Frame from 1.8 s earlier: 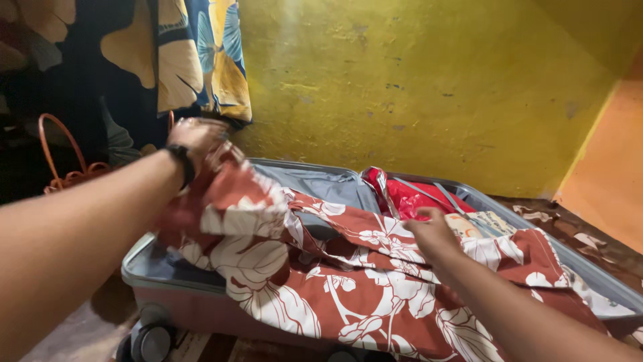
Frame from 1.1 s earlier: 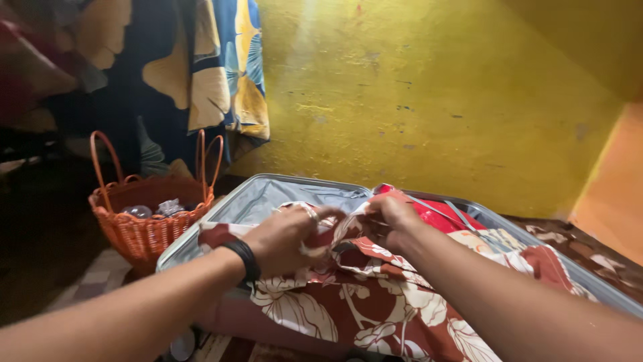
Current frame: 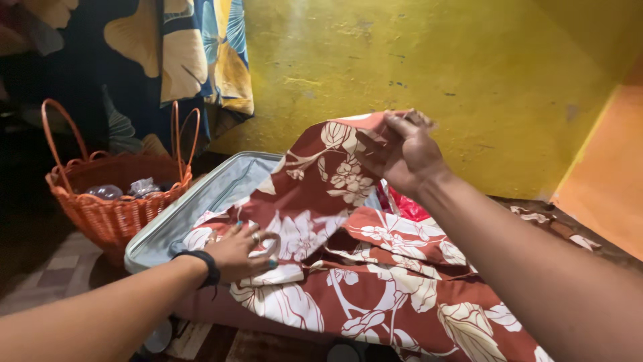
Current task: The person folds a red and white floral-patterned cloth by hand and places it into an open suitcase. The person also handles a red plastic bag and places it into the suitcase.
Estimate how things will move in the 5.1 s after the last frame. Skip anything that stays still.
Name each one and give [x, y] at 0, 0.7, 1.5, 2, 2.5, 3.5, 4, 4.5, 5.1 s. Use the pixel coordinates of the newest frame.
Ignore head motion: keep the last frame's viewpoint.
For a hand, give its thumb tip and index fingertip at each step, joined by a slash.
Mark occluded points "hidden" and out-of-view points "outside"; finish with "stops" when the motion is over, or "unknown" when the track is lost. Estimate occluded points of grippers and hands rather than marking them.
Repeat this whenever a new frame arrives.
red and white floral shirt: [362, 256] [363, 277] [362, 259] [370, 261] [367, 271] [366, 279] [365, 285] [365, 273] [372, 278]
left hand: [272, 263]/[272, 234] [238, 263]/[207, 242] [251, 271]/[247, 264] [288, 230]/[290, 216] [360, 279]/[367, 250] [342, 299]/[334, 265] [342, 301]/[335, 265] [335, 273]/[337, 250] [339, 174]/[348, 193]
right hand: [389, 112]/[386, 123] [409, 223]/[386, 209] [383, 310]/[366, 273] [388, 303]/[376, 267] [405, 311]/[409, 275] [381, 275]/[385, 251] [443, 237]/[446, 237] [405, 168]/[409, 118] [364, 257]/[349, 263]

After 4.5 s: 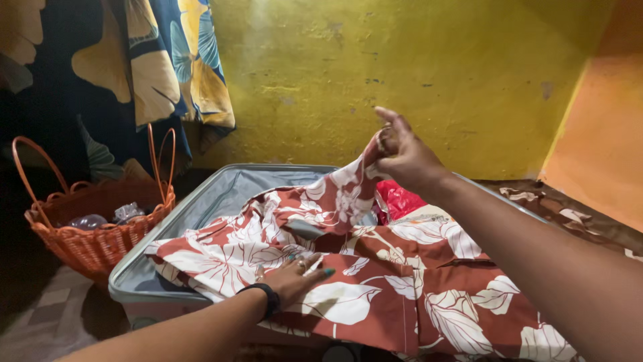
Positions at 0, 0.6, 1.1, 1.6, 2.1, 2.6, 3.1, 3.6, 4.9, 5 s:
red and white floral shirt: [357, 271] [362, 274] [362, 261] [368, 262] [346, 270] [320, 296] [342, 264] [336, 275] [346, 269] [349, 268]
left hand: [330, 275]/[330, 253] [321, 180]/[333, 197] [309, 183]/[315, 188] [292, 173]/[312, 192] [209, 169]/[224, 173] [210, 212]/[221, 200] [207, 199]/[201, 205] [219, 196]/[214, 196] [239, 256]/[239, 241] [254, 248]/[251, 228]
right hand: [379, 167]/[378, 119] [348, 255]/[334, 262] [374, 215]/[398, 214] [392, 189]/[391, 160] [366, 176]/[335, 162] [302, 229]/[281, 206] [376, 104]/[386, 112] [393, 186]/[389, 191] [403, 259]/[404, 246] [404, 261]/[410, 247]

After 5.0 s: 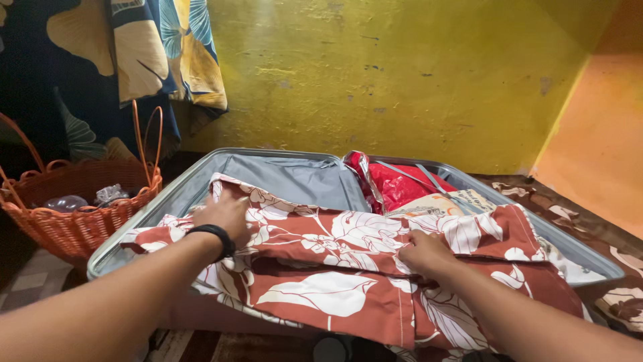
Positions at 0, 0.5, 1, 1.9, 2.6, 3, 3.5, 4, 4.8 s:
red and white floral shirt: [347, 256] [365, 260] [373, 265] [349, 290] [334, 264] [372, 263] [374, 227] [266, 241] [259, 230]
left hand: [250, 231]/[247, 210] [398, 299]/[393, 263] [402, 306]/[396, 267] [278, 220]/[324, 228] [330, 271]/[320, 247] [323, 252]/[323, 223] [384, 239]/[385, 238] [230, 175]/[266, 181] [216, 237]/[211, 241]
right hand: [403, 252]/[409, 238] [520, 266]/[572, 258] [534, 277]/[570, 289] [359, 183]/[351, 156] [364, 266]/[374, 242] [422, 270]/[425, 271] [446, 149]/[442, 148] [294, 186]/[308, 179] [278, 255]/[291, 230]

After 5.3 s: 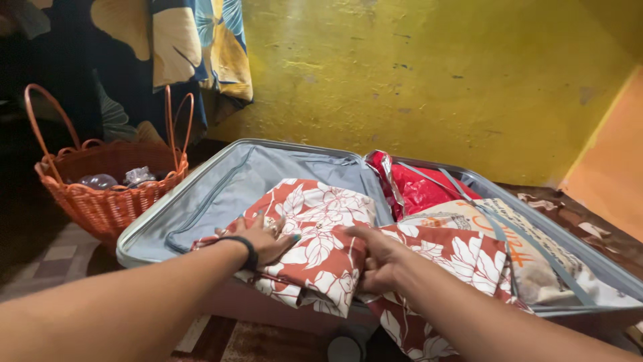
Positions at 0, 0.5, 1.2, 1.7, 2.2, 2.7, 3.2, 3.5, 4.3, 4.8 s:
red and white floral shirt: [306, 236] [322, 140] [308, 210] [352, 204] stops
red and white floral pants: [447, 277] [447, 277] [447, 277] [435, 290] [493, 288] [495, 237] [422, 131] [395, 226] [415, 220] [397, 154]
left hand: [295, 239]/[281, 219] [272, 166]/[277, 156] [308, 218]/[288, 185] [349, 251]/[334, 246] [364, 213]/[357, 221] [391, 211]/[377, 219] [320, 30]/[323, 31] [322, 90]/[332, 83] [424, 46]/[423, 33] [290, 58]/[276, 42]
right hand: [346, 234]/[346, 248] [353, 134]/[345, 110] [334, 251]/[328, 229] [422, 264]/[448, 240] [454, 225]/[443, 232] [525, 110]/[502, 103] [640, 103]/[620, 85] [588, 176]/[566, 171] [414, 187]/[404, 173] [558, 94]/[543, 94]

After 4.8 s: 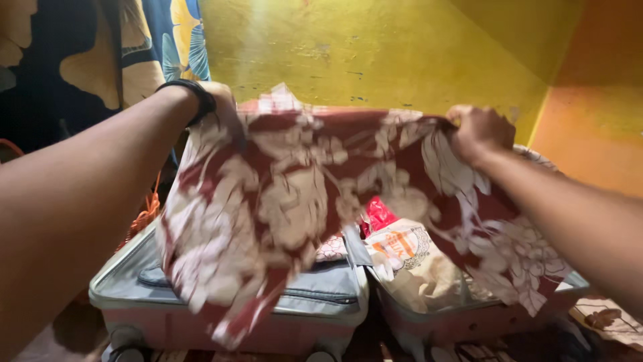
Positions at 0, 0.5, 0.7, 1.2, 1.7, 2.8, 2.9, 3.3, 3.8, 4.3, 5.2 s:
red and white floral pants: [321, 186] [312, 206] [318, 245] [312, 242] [356, 263] [313, 257] [308, 247] [316, 285] [319, 290] [283, 218] [321, 256]
left hand: [236, 114]/[223, 102] [209, 224]/[210, 192] [207, 268]/[209, 253] [222, 199]/[219, 200] [313, 272]/[313, 270] [299, 179]/[300, 163] [295, 164]/[293, 139] [279, 237]/[289, 228] [276, 268]/[264, 258] [240, 82]/[238, 74] [221, 138]/[198, 106]
right hand: [456, 125]/[447, 125] [403, 238]/[393, 218] [394, 302]/[388, 301] [376, 261]/[371, 263] [390, 168]/[386, 180] [333, 211]/[324, 195] [338, 228]/[334, 219] [339, 296]/[333, 265] [335, 302]/[335, 285] [352, 237]/[349, 228] [395, 184]/[393, 178]

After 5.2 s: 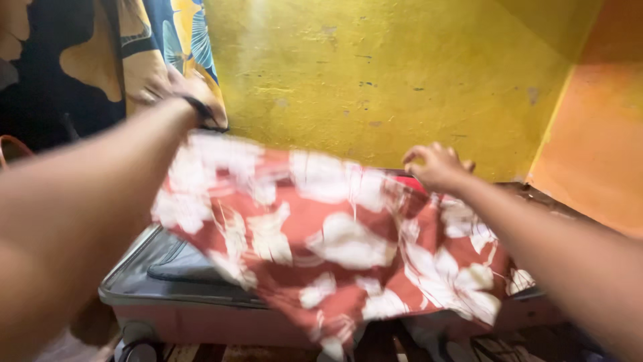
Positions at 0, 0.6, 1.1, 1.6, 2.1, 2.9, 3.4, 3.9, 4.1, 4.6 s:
red and white floral pants: [332, 241] [327, 265] [317, 262] [318, 241] [312, 225] [313, 247] [320, 243] [339, 249] [335, 250] [317, 253]
left hand: [227, 119]/[203, 85] [397, 354]/[388, 278] [370, 312]/[381, 288] [298, 255]/[308, 244] [291, 228]/[301, 211] [288, 267]/[301, 245] [286, 273]/[297, 252] [304, 266]/[305, 246] [316, 269]/[308, 248] [317, 258]/[313, 245]
right hand: [408, 168]/[407, 162] [506, 279]/[511, 278] [490, 274]/[489, 271] [462, 263]/[459, 263] [470, 228]/[472, 217] [468, 274]/[505, 257] [480, 268]/[486, 268] [602, 201]/[614, 202] [558, 178]/[574, 181] [395, 279]/[401, 280]

